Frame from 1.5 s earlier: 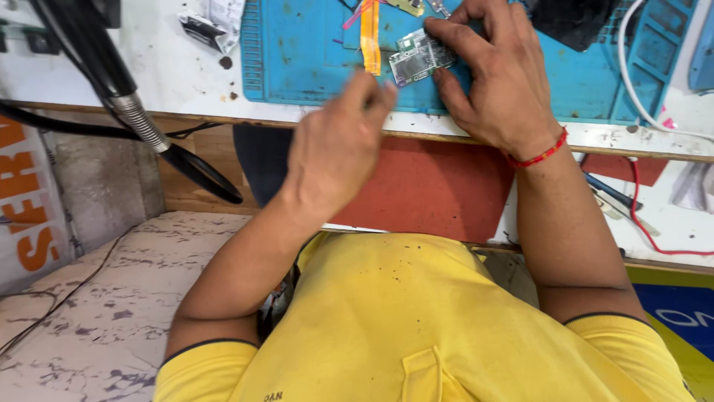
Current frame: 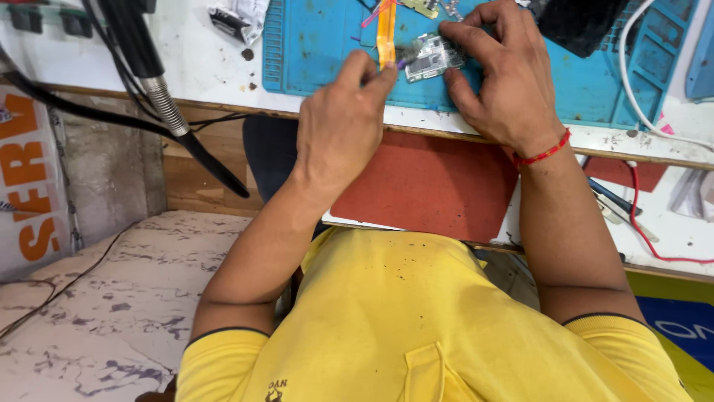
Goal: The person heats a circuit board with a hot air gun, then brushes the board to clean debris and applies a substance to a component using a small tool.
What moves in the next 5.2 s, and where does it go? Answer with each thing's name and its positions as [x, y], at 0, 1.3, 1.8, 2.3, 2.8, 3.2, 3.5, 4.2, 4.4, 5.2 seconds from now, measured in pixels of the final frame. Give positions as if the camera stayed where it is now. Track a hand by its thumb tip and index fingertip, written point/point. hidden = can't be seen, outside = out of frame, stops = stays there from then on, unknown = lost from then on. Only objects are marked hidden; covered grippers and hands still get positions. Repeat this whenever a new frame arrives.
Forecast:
purple toothbrush: [399, 65] [398, 76] [398, 69] [396, 53] [420, 102] [498, 85] [448, 89] [444, 87] [441, 82] [472, 54]
green circuit board with metal shields: [431, 57] [426, 58] [427, 58] [426, 59] [438, 54] [444, 53] [448, 55] [450, 56] [452, 52] [446, 59]
left hand: [378, 96]/[396, 75] [374, 90]/[388, 70] [377, 89]/[390, 69] [368, 84]/[382, 59] [419, 118]/[431, 97] [428, 87]/[420, 34] [432, 95]/[422, 45] [433, 95]/[424, 43] [435, 93]/[424, 42] [427, 103]/[417, 94]
right hand: [454, 74]/[448, 34] [450, 76]/[440, 36] [452, 76]/[444, 35] [452, 77]/[446, 36] [420, 147]/[420, 119] [503, 136]/[512, 80] [482, 138]/[457, 91] [480, 120]/[455, 73] [482, 124]/[457, 77] [484, 107]/[467, 68]

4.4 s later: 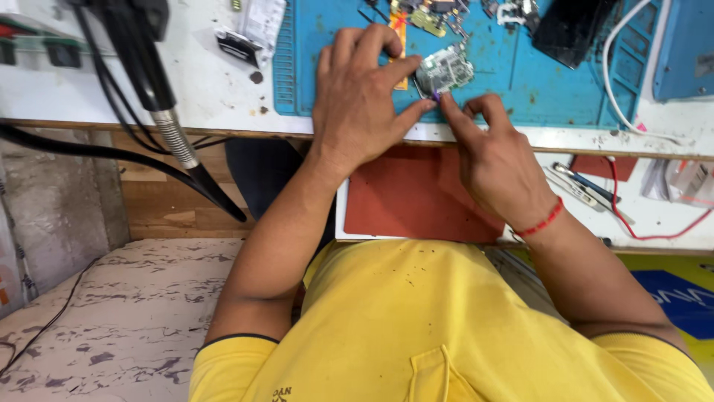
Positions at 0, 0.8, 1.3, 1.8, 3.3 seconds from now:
purple toothbrush: [435, 97] [463, 72] [461, 68] [446, 87] [457, 72]
left hand: [430, 108]/[419, 62] [423, 117]/[414, 109] [422, 130]/[422, 106] stops
right hand: [475, 135]/[450, 93] [476, 120]/[459, 84] [483, 125]/[460, 85] [477, 126]/[454, 87] [473, 137]/[452, 86]

